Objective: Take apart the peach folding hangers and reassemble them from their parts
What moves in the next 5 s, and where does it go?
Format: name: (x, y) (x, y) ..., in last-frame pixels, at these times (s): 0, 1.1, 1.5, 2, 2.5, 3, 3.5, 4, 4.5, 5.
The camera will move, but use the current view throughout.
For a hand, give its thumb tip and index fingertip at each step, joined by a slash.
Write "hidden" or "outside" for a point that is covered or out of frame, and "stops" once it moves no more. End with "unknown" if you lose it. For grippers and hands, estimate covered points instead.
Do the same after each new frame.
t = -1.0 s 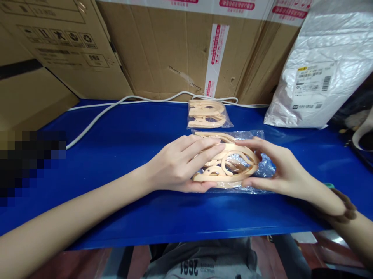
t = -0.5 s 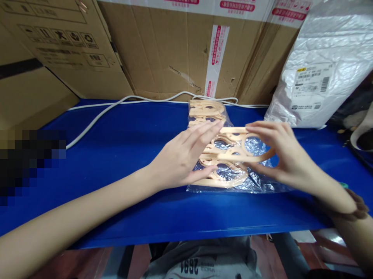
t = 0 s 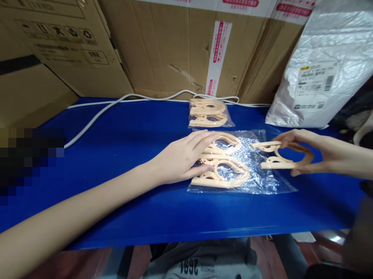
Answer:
clear plastic bag: (242, 164) (241, 163) (242, 163) (247, 164) (235, 159) (225, 158) (223, 159) (237, 109) (211, 105) (211, 107)
peach folding hanger: (283, 155) (225, 159) (224, 159) (222, 156) (220, 153) (221, 155) (221, 157) (235, 110) (210, 104) hidden
bunch of peach folding hangers: (221, 161) (221, 161) (221, 161) (221, 152) (221, 153) (220, 155) (220, 158) (234, 108) (210, 105) (205, 104)
left hand: (214, 167)/(219, 137) (214, 168)/(219, 146) (219, 178)/(226, 149) (260, 194)/(259, 165) (275, 186)/(270, 182) (250, 191)/(247, 185) (255, 198)/(254, 185) (273, 146)/(269, 140) (229, 117)/(232, 116) (220, 119)/(231, 111)
right hand: (288, 166)/(278, 145) (249, 160)/(255, 133) (259, 144)/(263, 127) (260, 130)/(257, 118) (241, 136)/(234, 126) (229, 139)/(222, 134) (221, 132)/(230, 138) (240, 81)/(250, 90) (216, 74)/(218, 78) (215, 92)/(213, 97)

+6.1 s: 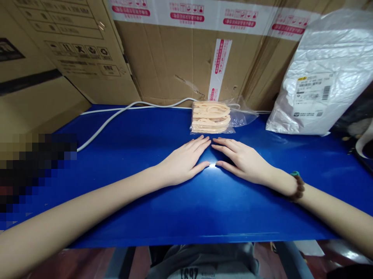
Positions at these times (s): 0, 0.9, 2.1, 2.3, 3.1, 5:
clear plastic bag: (220, 116) (220, 116) (220, 116) (220, 116) (217, 114) (180, 154)
bunch of peach folding hangers: (211, 115) (211, 115) (211, 115) (211, 115) (213, 114) (230, 188)
left hand: (211, 162)/(210, 142) (210, 164)/(209, 144) (210, 164)/(209, 144) (210, 164)/(210, 147) (201, 103)/(203, 105) (151, 111)/(160, 105)

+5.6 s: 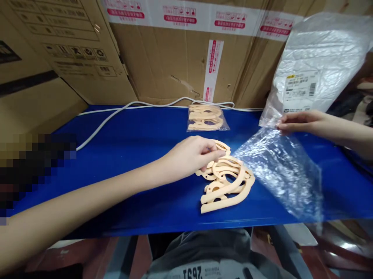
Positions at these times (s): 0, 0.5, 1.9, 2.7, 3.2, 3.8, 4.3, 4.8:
clear plastic bag: (283, 170) (325, 155) (313, 149) (313, 149) hidden hidden hidden hidden
clear plastic bag: (207, 119) (207, 119) (217, 142) (242, 157) (267, 173) (327, 152) (309, 148) (309, 148)
bunch of peach folding hangers: (205, 118) (205, 118) (209, 141) (215, 155) (215, 155) (211, 153) (212, 151) (210, 143)
left hand: (227, 148)/(214, 161) (199, 115)/(192, 117) (186, 128)/(192, 125) unknown
right hand: (277, 126)/(277, 130) (292, 132)/(283, 129) (223, 131)/(218, 131) (225, 147)/(231, 151) (247, 112)/(243, 120) (301, 125)/(297, 127) (292, 121)/(287, 116) (205, 138)/(207, 139)

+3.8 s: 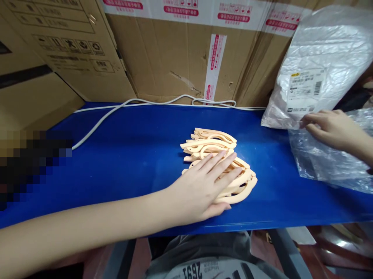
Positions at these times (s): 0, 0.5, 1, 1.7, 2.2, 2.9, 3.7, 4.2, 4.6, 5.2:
clear plastic bag: (332, 153) (314, 149) stops
bunch of peach folding hangers: (212, 153) (213, 151) (210, 137) stops
peach folding hanger: hidden hidden (205, 129) (236, 109) (270, 98) (210, 89) (204, 110) (217, 93) (227, 89) (248, 103)
small peach hanger clip: hidden hidden hidden (215, 103) (194, 100) (186, 102) (179, 103) stops
small peach hanger clip: hidden hidden hidden hidden hidden hidden hidden hidden (255, 113) (258, 121)
peach hanger hook: hidden hidden hidden (230, 111) (265, 82) (210, 90) (206, 95) (205, 98) (211, 93) (206, 113)
curved peach hanger arm: hidden hidden hidden hidden hidden (225, 76) (228, 109) (229, 102) stops
left hand: (230, 206)/(241, 170) (230, 202)/(238, 158) (208, 112)/(210, 127) (214, 87)/(211, 101) (197, 89)/(192, 102) (215, 91)/(219, 88) (212, 90)/(208, 102) (211, 84)/(211, 92) (213, 81)/(209, 94) (209, 103)/(203, 110)
right hand: (305, 125)/(301, 126) (297, 121)/(291, 116) (206, 138)/(208, 139) (223, 88)/(222, 90) (231, 81)/(232, 90) (232, 86)/(236, 81) (224, 106)/(230, 106) (221, 88)/(221, 94) (226, 84)/(224, 87) (238, 76)/(233, 80)

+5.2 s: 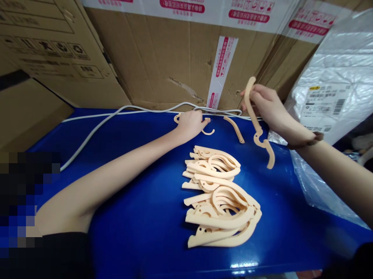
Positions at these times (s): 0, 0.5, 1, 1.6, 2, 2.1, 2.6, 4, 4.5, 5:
peach folding hanger: (256, 124) (230, 97) hidden hidden hidden hidden hidden hidden hidden hidden
peach folding hanger: hidden hidden hidden (214, 155) (214, 155) (213, 156) (229, 134) (278, 110) (216, 113) (201, 126)
small peach hanger clip: (268, 152) (216, 117) (193, 118) (183, 127) (181, 118) stops
peach hanger hook: hidden hidden hidden hidden hidden hidden (219, 133) (312, 124) (221, 118) hidden
curved peach hanger arm: hidden hidden (249, 99) (239, 126) stops
curved peach hanger arm: hidden hidden hidden hidden hidden hidden hidden hidden (234, 105) (243, 111)
left hand: (212, 117)/(204, 122) (223, 95)/(225, 104) (203, 103)/(201, 113) (191, 119)/(187, 118) (204, 150)/(205, 147) (203, 150)/(204, 150) (220, 101)/(221, 104) (207, 105)/(207, 116) (221, 119)/(224, 113) (206, 137)/(212, 123)
right hand: (248, 91)/(241, 95) (246, 95)/(246, 96) (246, 93)/(239, 101) (246, 137)/(243, 137) (246, 136)/(238, 137) (240, 137)/(232, 136) (221, 102)/(222, 102) (290, 59)/(279, 59) (237, 110)/(236, 105) (243, 113)/(240, 120)

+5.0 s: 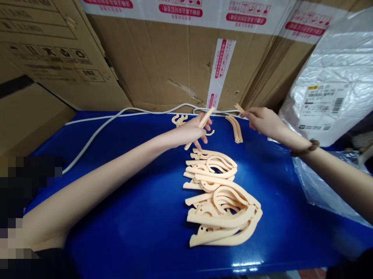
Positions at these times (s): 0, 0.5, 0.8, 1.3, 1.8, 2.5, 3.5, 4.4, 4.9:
peach folding hanger: (200, 126) (201, 119) (201, 118) (196, 114) (195, 119) (219, 103) (246, 112) hidden hidden
peach hanger hook: hidden hidden hidden hidden hidden (203, 119) (205, 126) stops
curved peach hanger arm: (242, 111) (238, 127) (236, 128) (236, 132) (237, 135) (237, 131) stops
left hand: (206, 138)/(212, 124) (207, 127)/(209, 117) (208, 123)/(210, 116) (207, 119)/(209, 112) (208, 101)/(208, 113) (207, 101)/(203, 117) (201, 128)/(196, 129) (216, 95)/(212, 109) (192, 119)/(187, 120)
right hand: (242, 113)/(240, 119) (232, 119)/(233, 126) (228, 121)/(232, 123) (224, 127)/(232, 122) (227, 125)/(238, 119) (230, 104)/(227, 105) (253, 92)/(249, 94) (226, 106)/(221, 115) (249, 129)/(250, 129)

